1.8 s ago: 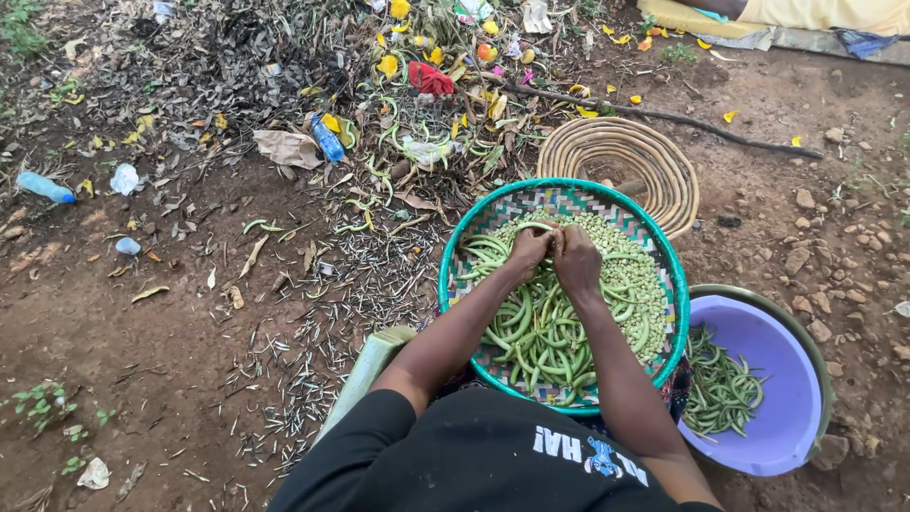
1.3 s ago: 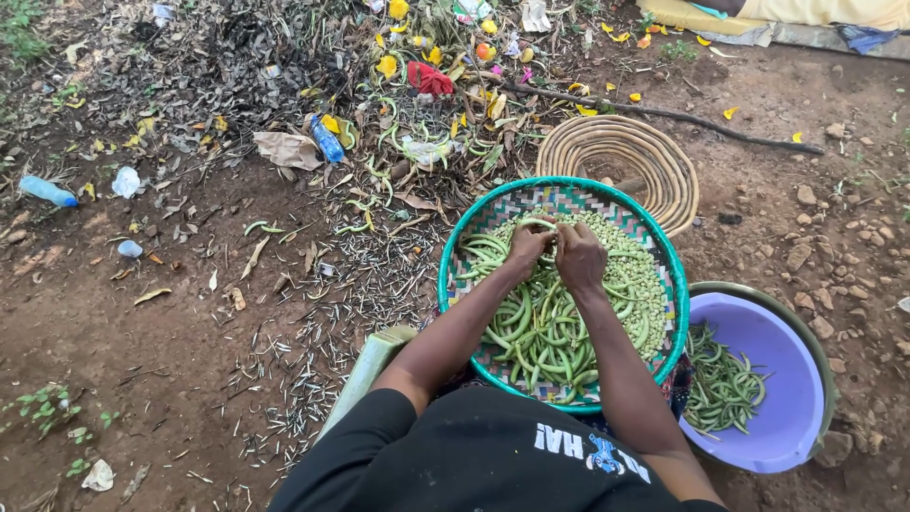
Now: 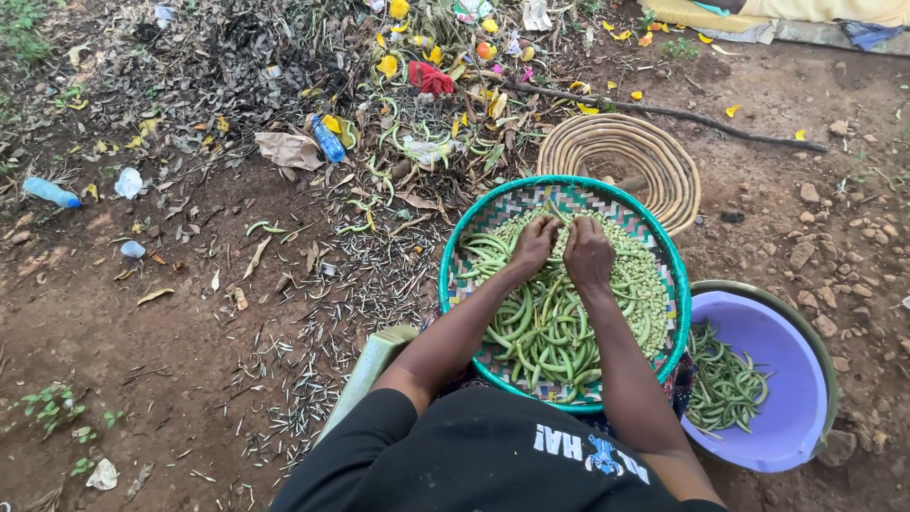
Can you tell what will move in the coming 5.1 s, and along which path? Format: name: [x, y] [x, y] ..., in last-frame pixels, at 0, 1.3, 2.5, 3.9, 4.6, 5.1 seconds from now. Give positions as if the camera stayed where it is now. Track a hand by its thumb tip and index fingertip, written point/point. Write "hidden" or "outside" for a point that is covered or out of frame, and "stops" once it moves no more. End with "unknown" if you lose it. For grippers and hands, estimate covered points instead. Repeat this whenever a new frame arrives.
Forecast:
right hand: [575, 222]/[574, 223] [566, 230]/[568, 232] [562, 233]/[551, 219] [571, 228]/[565, 233] stops

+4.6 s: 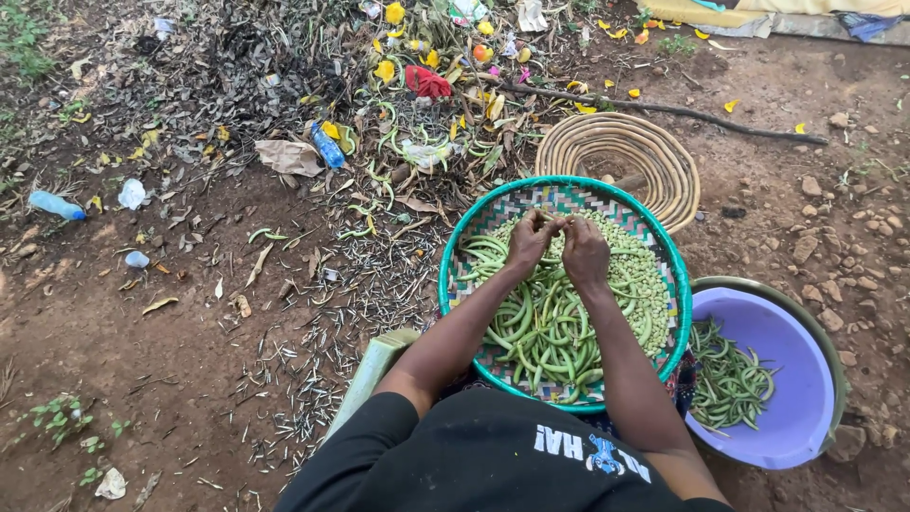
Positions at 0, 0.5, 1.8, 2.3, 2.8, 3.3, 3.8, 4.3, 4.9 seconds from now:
green bean pod: [555, 218] [558, 222] [556, 224] [562, 222] [560, 224] [567, 222] [590, 216] [583, 210] [534, 204]
left hand: [563, 219]/[557, 224] [561, 223]/[558, 225] [551, 208]/[554, 219] [566, 222]/[558, 228] [553, 220]/[557, 225] [549, 218]/[556, 226] [558, 226]/[572, 214] [563, 214]/[568, 208] [503, 188]/[524, 196]
right hand: [564, 222]/[565, 223] [567, 222]/[563, 229] [562, 225]/[562, 227] [570, 226]/[563, 228] [567, 226]/[567, 229] [563, 223]/[572, 217] [591, 216]/[586, 209] [597, 210]/[590, 199] [617, 215]/[585, 212]

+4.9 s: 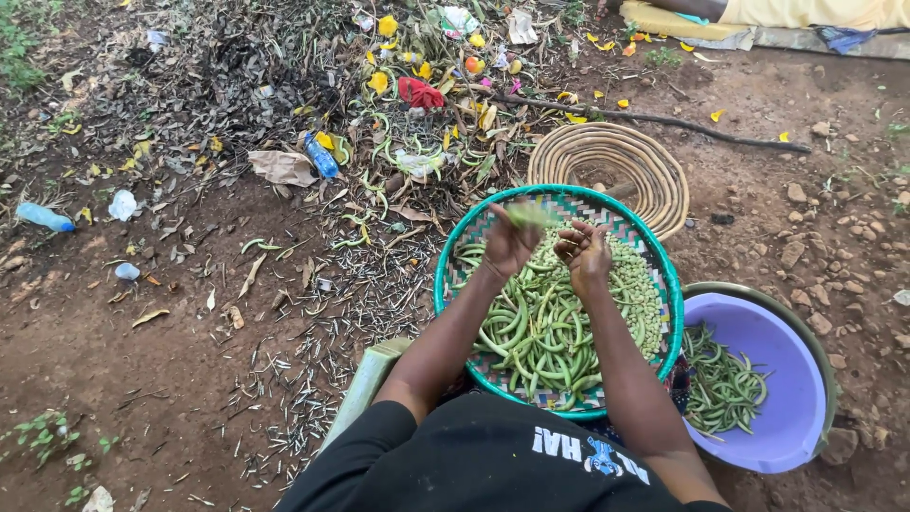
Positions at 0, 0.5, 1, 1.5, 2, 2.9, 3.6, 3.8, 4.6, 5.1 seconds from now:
green bean pod: hidden hidden [549, 235] [541, 228] [535, 225] [538, 213] [547, 217] [555, 218] [540, 227] [540, 223]
left hand: [497, 199]/[518, 206] [547, 233]/[542, 222] [554, 236]/[546, 201] [545, 222]/[548, 221] [538, 218]/[543, 222] [547, 215]/[544, 223] [548, 221]/[554, 226] [555, 230]/[552, 237] [544, 239]/[549, 233] [540, 224]/[544, 231]
right hand: [609, 226]/[578, 223] [527, 275]/[530, 267] [561, 234]/[564, 234] [548, 241]/[545, 236] [540, 238]/[533, 250] [536, 238]/[543, 238] [553, 230]/[546, 249] [561, 229]/[559, 252] [546, 246]/[552, 248] [548, 250]/[549, 249]

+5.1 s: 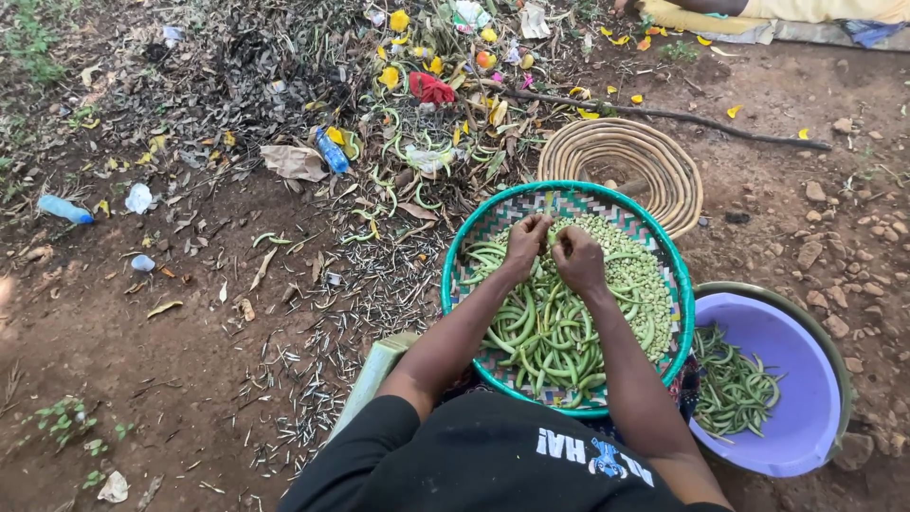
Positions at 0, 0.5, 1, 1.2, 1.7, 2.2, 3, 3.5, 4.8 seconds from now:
green bean pod: [549, 215] [550, 222] [553, 222] [559, 224] [567, 219] [553, 224] [582, 226] [591, 224] [549, 232]
left hand: [549, 216]/[553, 223] [552, 216]/[554, 221] [557, 216]/[555, 227] [558, 221]/[557, 230] [561, 218]/[562, 228] [559, 213]/[557, 223] [543, 210]/[546, 220] [565, 234]/[562, 235] [551, 212]/[556, 223]
right hand: [556, 241]/[557, 241] [557, 231]/[554, 238] [557, 230]/[562, 238] [560, 231]/[568, 240] [560, 226]/[568, 243] [556, 231]/[560, 241] [570, 218]/[605, 203] [599, 212]/[592, 208] [550, 236]/[548, 236]

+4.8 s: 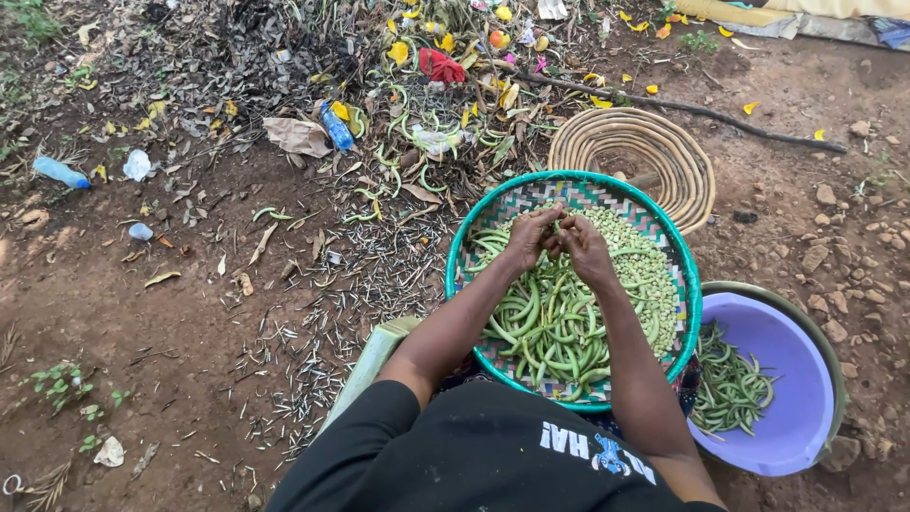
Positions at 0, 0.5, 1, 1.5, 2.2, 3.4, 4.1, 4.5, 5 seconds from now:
green bean pod: [557, 223] [560, 224] [567, 222] [568, 224] [567, 221] [570, 230] [670, 217] [669, 160] [487, 171]
left hand: [561, 204]/[564, 215] [564, 209]/[554, 230] [562, 205]/[567, 215] [570, 216]/[566, 225] [555, 218]/[565, 218] [567, 226]/[569, 233] [574, 237]/[579, 232] [579, 256]/[582, 248] [554, 208]/[552, 197]
right hand: [558, 227]/[556, 227] [562, 226]/[559, 233] [576, 217]/[568, 223] [570, 227]/[569, 236] [566, 220]/[568, 218] [581, 224]/[573, 238] [657, 219]/[671, 204] [624, 207]/[612, 203] [546, 245]/[541, 228]

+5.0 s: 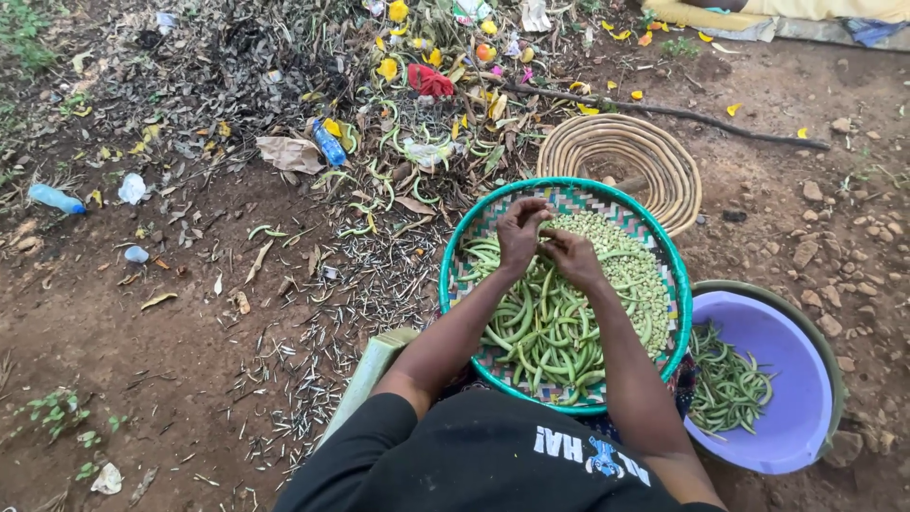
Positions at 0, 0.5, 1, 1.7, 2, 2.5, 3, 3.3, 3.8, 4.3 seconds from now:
green bean pod: [482, 175] [336, 187] stops
green bean pod: [545, 228] [549, 223] [547, 211] [551, 209] [559, 223] stops
left hand: [549, 211]/[546, 201] [556, 211]/[551, 211] [546, 205]/[551, 212] [559, 215]/[559, 210] [558, 217]/[563, 210] [564, 225]/[562, 226] [558, 227]/[559, 221] [556, 217]/[554, 227] [557, 213]/[550, 224] [566, 225]/[564, 228]
right hand: [542, 248]/[537, 232] [547, 241]/[551, 227] [556, 227]/[549, 238] [561, 226]/[557, 235] [570, 223]/[566, 229] [573, 224]/[568, 230] [568, 224]/[571, 220] [563, 228]/[562, 231] [569, 224]/[565, 225] [572, 225]/[570, 227]

